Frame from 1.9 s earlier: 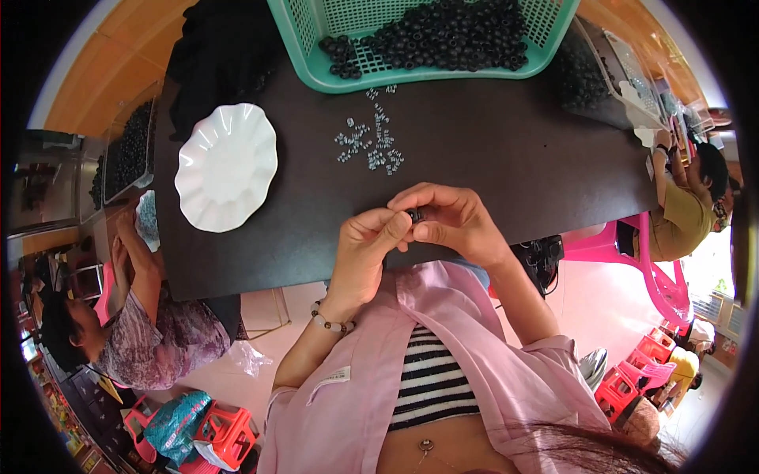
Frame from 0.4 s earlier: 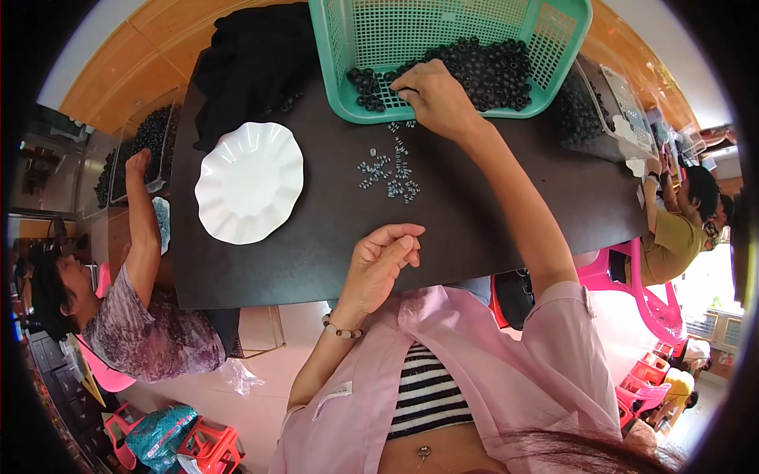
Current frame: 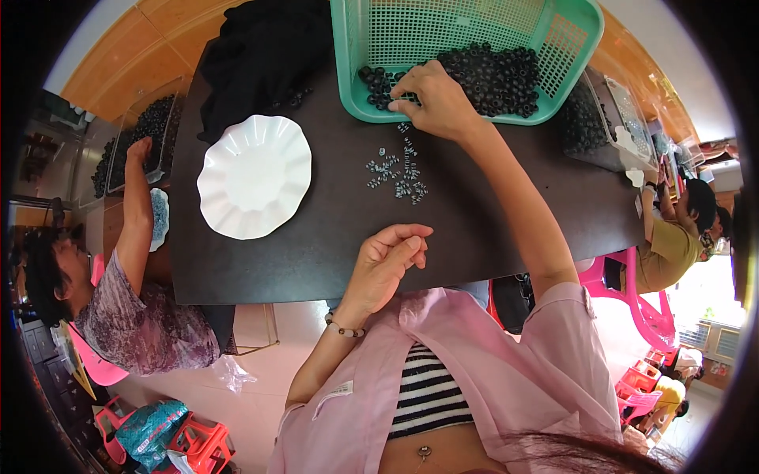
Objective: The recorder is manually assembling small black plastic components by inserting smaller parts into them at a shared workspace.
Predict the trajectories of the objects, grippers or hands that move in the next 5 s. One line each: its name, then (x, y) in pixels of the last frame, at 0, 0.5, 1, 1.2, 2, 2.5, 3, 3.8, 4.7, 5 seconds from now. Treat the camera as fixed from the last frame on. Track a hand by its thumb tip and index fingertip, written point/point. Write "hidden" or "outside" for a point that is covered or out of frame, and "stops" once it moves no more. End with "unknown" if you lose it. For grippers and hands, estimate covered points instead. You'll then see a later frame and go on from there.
black plastic cylindrical housing: hidden (397, 115) (423, 220) (422, 226) (394, 219) (387, 208) (379, 206) (394, 215) (383, 216) (378, 216)
small metal spring: hidden hidden hidden hidden hidden (405, 149) (398, 143) (394, 209) (382, 214) (378, 216)
left hand: (414, 239)/(428, 231) (404, 232)/(421, 223) (403, 217)/(427, 216) (404, 221)/(428, 226) (382, 217)/(403, 217) (374, 208)/(397, 207) (366, 204)/(388, 204) (382, 213)/(399, 213) (388, 226)/(404, 224) (364, 213)/(390, 214)
right hand: (400, 105)/(400, 95) (410, 120)/(406, 108) (429, 233)/(425, 214) (427, 237)/(424, 220) (429, 155)/(429, 145) (415, 151)/(417, 143) (408, 144)/(410, 138) (410, 215)/(405, 198) (404, 225)/(402, 206) (398, 131)/(396, 129)

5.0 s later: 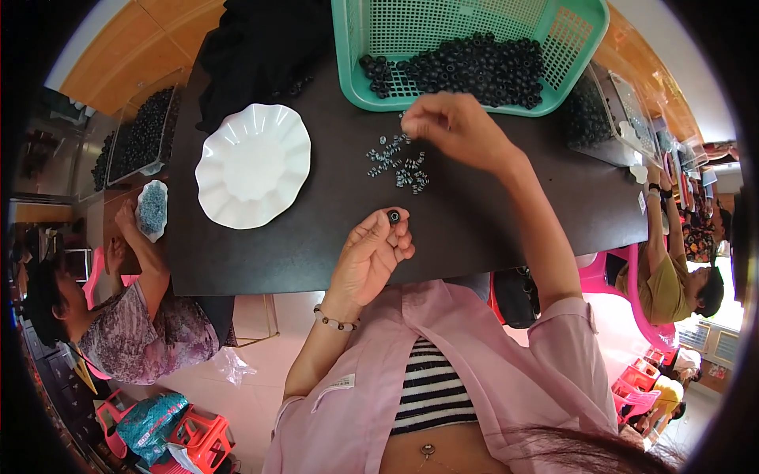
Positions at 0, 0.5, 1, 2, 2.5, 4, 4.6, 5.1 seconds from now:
black plastic cylindrical housing: (394, 217) (390, 216) (391, 218) (394, 221) (406, 218) (419, 232) stops
small black plastic insert: hidden hidden hidden (442, 158) (450, 186) (428, 231) stops
right hand: (414, 127)/(412, 124) (400, 75)/(391, 73) (392, 77)/(391, 74) (453, 151)/(436, 146) (463, 178)/(451, 180) (432, 234)/(434, 225) (435, 239)/(438, 231) (438, 237)/(441, 230)

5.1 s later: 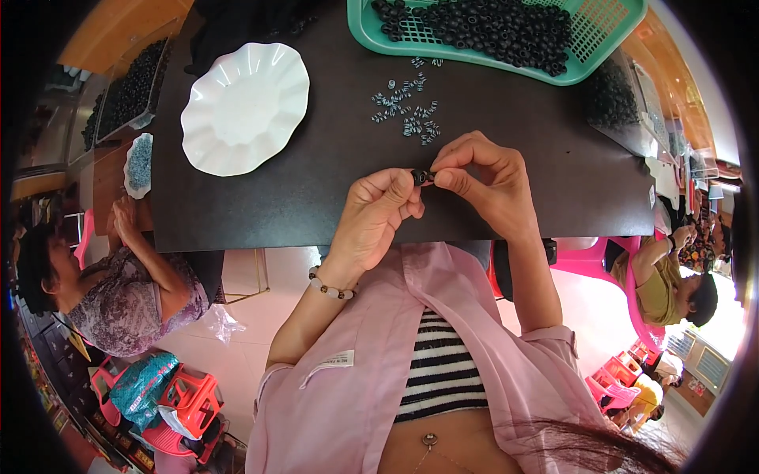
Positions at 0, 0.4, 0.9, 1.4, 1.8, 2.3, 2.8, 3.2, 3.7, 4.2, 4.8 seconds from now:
black plastic cylindrical housing: (417, 177) (419, 179) (429, 184) (448, 216) (461, 247) (459, 245) (446, 216) (450, 226) (475, 234) (482, 234) (502, 183)
left hand: (401, 174)/(420, 185) (404, 177)/(420, 188) (413, 182)/(425, 194) (438, 211)/(437, 225) (453, 249)/(449, 255) (454, 246)/(451, 253) (429, 215)/(435, 234) (434, 224)/(441, 228) (454, 234)/(462, 238) (406, 195)/(432, 230) (392, 180)/(412, 211)
right hand: (436, 181)/(440, 174) (433, 185)/(438, 175) (442, 184)/(425, 167) (463, 236)/(431, 197) (474, 278)/(445, 233) (466, 258)/(445, 234) (488, 216)/(430, 202) (479, 240)/(426, 207) (495, 257)/(454, 222) (490, 261)/(457, 229) (501, 201)/(484, 168)

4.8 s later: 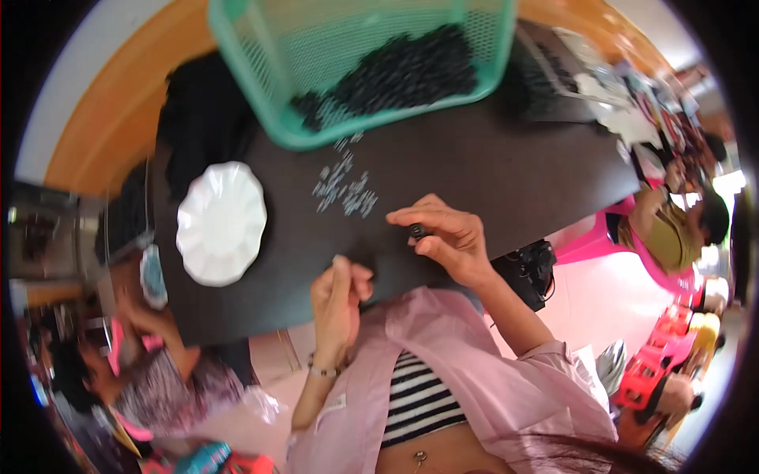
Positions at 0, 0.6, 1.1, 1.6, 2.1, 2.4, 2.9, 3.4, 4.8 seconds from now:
black plastic cylindrical housing: (417, 231) (590, 59) hidden hidden hidden hidden hidden hidden hidden
black plastic cylindrical housing: hidden hidden hidden hidden hidden hidden hidden (320, 91) (381, 243)
left hand: (337, 259)/(364, 277) (328, 247)/(346, 253) (330, 248)/(348, 256) (324, 251)/(345, 259) (325, 251)/(346, 257) (329, 249)/(349, 256) (335, 246)/(355, 254) (335, 245)/(355, 253) (357, 242)/(381, 251)
right hand: (417, 248)/(401, 223) (585, 62)/(588, 45) (561, 56)/(558, 45) (408, 164)/(400, 159) (367, 120)/(358, 117) (345, 105)/(336, 103) (329, 93)/(317, 86) (329, 93)/(320, 84) (390, 233)/(379, 237)

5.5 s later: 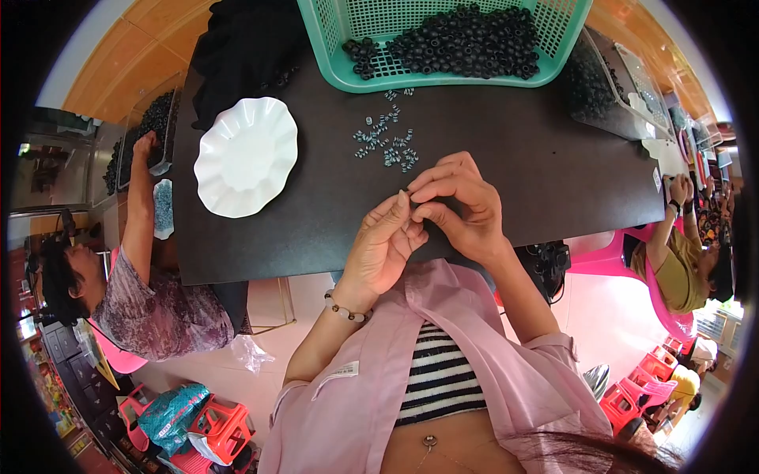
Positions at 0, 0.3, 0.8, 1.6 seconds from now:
black plastic cylindrical housing: (409, 194) (416, 206) (415, 211) (382, 186)
left hand: (395, 192)/(414, 201) (400, 201)/(413, 193) (394, 207)/(410, 203) (381, 190)/(394, 187)
right hand: (420, 208)/(421, 192) (418, 220)/(419, 188) (421, 223)/(419, 198) (434, 196)/(433, 172)

